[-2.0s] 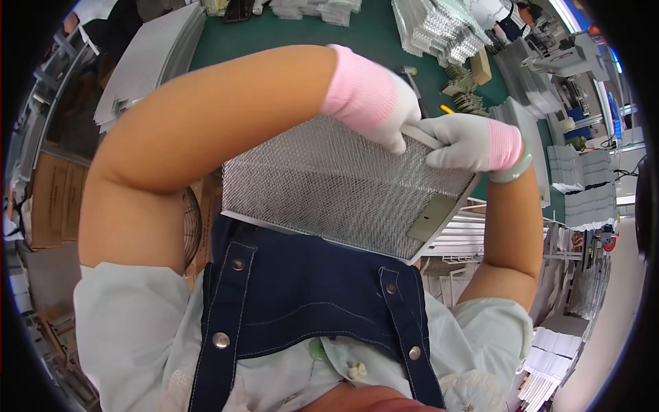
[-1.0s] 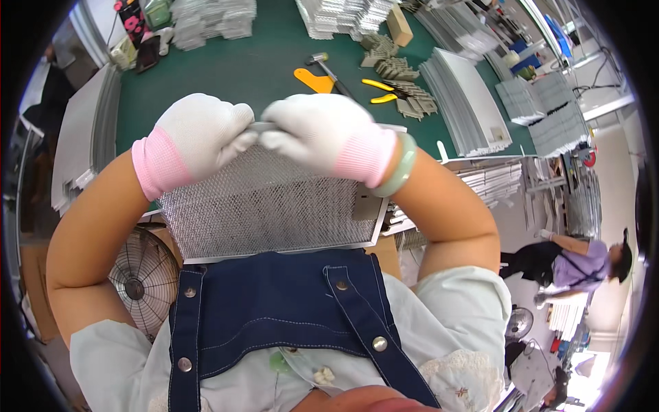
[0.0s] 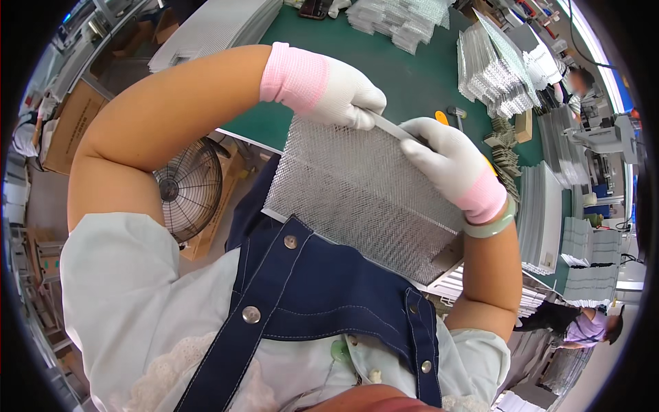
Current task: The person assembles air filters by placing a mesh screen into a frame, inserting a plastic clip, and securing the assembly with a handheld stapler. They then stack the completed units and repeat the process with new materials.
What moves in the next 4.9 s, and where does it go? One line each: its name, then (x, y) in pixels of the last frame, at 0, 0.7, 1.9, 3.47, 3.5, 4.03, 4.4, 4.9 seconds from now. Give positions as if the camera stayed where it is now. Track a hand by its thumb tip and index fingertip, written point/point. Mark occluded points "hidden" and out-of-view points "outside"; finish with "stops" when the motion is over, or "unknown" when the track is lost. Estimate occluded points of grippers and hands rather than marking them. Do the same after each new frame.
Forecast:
metal mesh filter with aluminum frame: (366, 196) (358, 179) (358, 193) (355, 198) (353, 196) (349, 187) (350, 185) (371, 194)
left hand: (364, 123)/(352, 118) (301, 134)/(276, 115) (382, 140)/(364, 130) (345, 134)/(343, 127) (347, 133)/(346, 129) (321, 120)/(317, 113) (322, 119)/(312, 111) (328, 170)/(320, 126)
right hand: (406, 143)/(404, 140) (404, 133)/(413, 138) (386, 143)/(388, 144) (405, 151)/(413, 156) (406, 151)/(415, 157) (400, 141)/(413, 149) (403, 141)/(416, 152) (428, 158)/(434, 165)

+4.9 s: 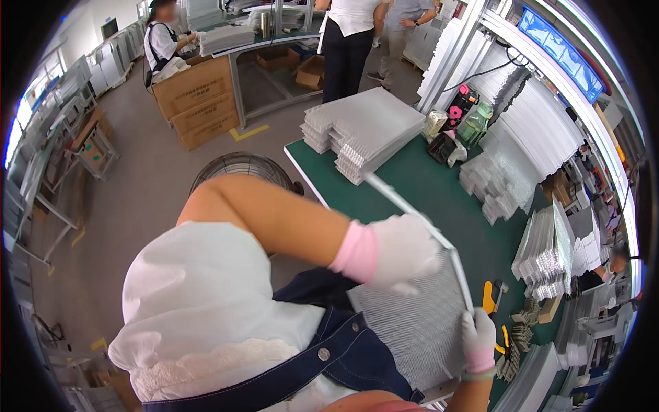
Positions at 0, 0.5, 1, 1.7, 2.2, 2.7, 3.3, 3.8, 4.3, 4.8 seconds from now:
metal mesh filter with aluminum frame: (417, 324) (521, 270) (491, 273) (488, 289) (483, 312) (488, 279) (499, 273) (503, 276) (504, 273) (485, 294)
left hand: (406, 296)/(415, 263) (515, 229)/(514, 216) (492, 245)/(497, 229) (456, 284)/(463, 274) (411, 289)/(415, 283) (409, 279)/(415, 267) (529, 223)/(530, 221) (522, 214)/(525, 217) (531, 226)/(529, 222) (513, 254)/(519, 247)
right hand: (466, 315)/(467, 321) (528, 325)/(539, 315) (515, 312)/(516, 301) (485, 324)/(501, 304) (438, 336)/(447, 319) (433, 323)/(443, 312) (471, 317)/(481, 301) (558, 293)/(579, 285) (547, 282)/(571, 257) (534, 304)/(544, 281)

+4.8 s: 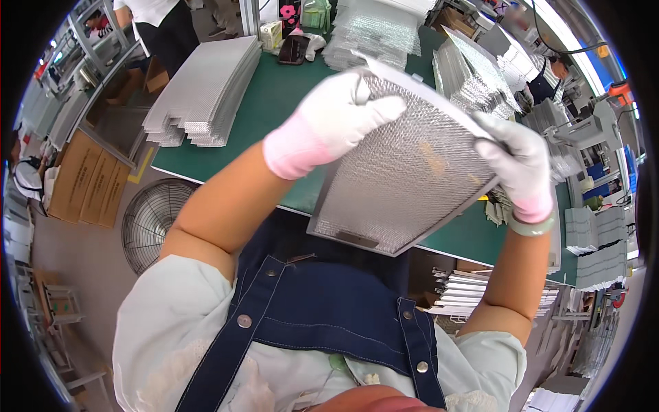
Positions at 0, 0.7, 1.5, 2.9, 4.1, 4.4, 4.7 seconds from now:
metal mesh filter with aluminum frame: (402, 170) (386, 187) (387, 191) (375, 197) (415, 118) (402, 140) (402, 136)
small mallet with black handle: (461, 198) (461, 198) (461, 198) (461, 198) (461, 198) (461, 198) (450, 164)
left hand: (402, 108)/(410, 95) (386, 126)/(368, 95) (382, 143)/(384, 114) (371, 145)/(372, 119) (453, 195)/(473, 154) (437, 208)/(436, 180) (438, 208)/(438, 183)
right hand: (477, 148)/(474, 116) (444, 163)/(440, 145) (449, 179)/(448, 159) (398, 147)/(407, 133) (446, 202)/(451, 184) (436, 201)/(439, 181) (441, 179)/(449, 180)

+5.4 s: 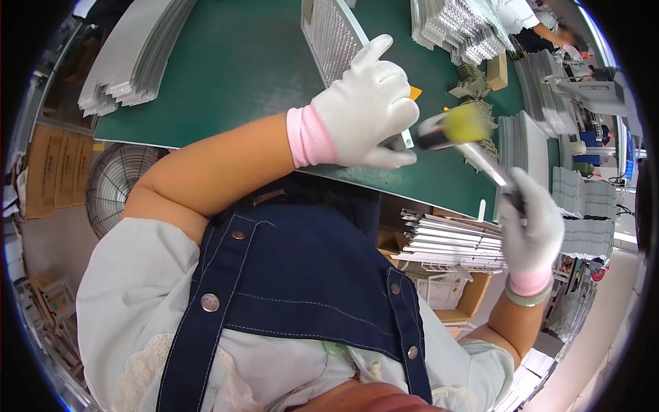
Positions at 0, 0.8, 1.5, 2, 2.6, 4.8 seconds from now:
metal mesh filter with aluminum frame: (350, 67) (348, 61) (352, 53) (361, 60) (359, 61) (305, 109)
small mallet with black handle: (489, 167) (487, 129) (453, 134) stops
gray handheld power fastening gun: (597, 98) (597, 98) (593, 76) (521, 73) (510, 68) (544, 114)
left hand: (403, 154)/(401, 118) (396, 152)/(396, 122) (404, 147)/(402, 119) (422, 142)/(428, 113) (425, 146)/(430, 118) (294, 18)/(281, 6)
right hand: (507, 198)/(516, 172) (477, 173)/(485, 145) (596, 91)/(600, 92) unknown

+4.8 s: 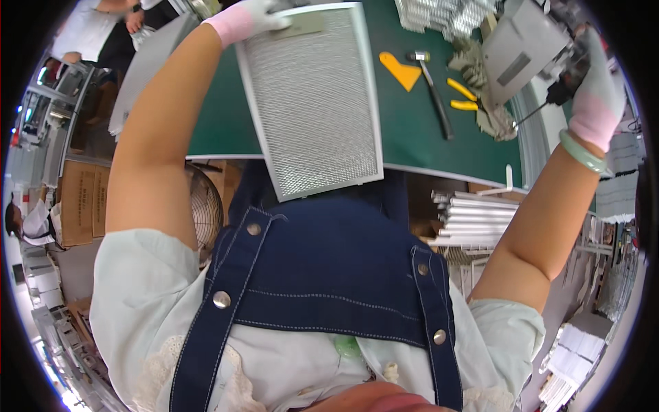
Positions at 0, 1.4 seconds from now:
metal mesh filter with aluminum frame: (314, 103) (427, 155)
gray handheld power fastening gun: (535, 57) (546, 37)
left hand: (284, 27)/(272, 20) (407, 122)/(411, 108)

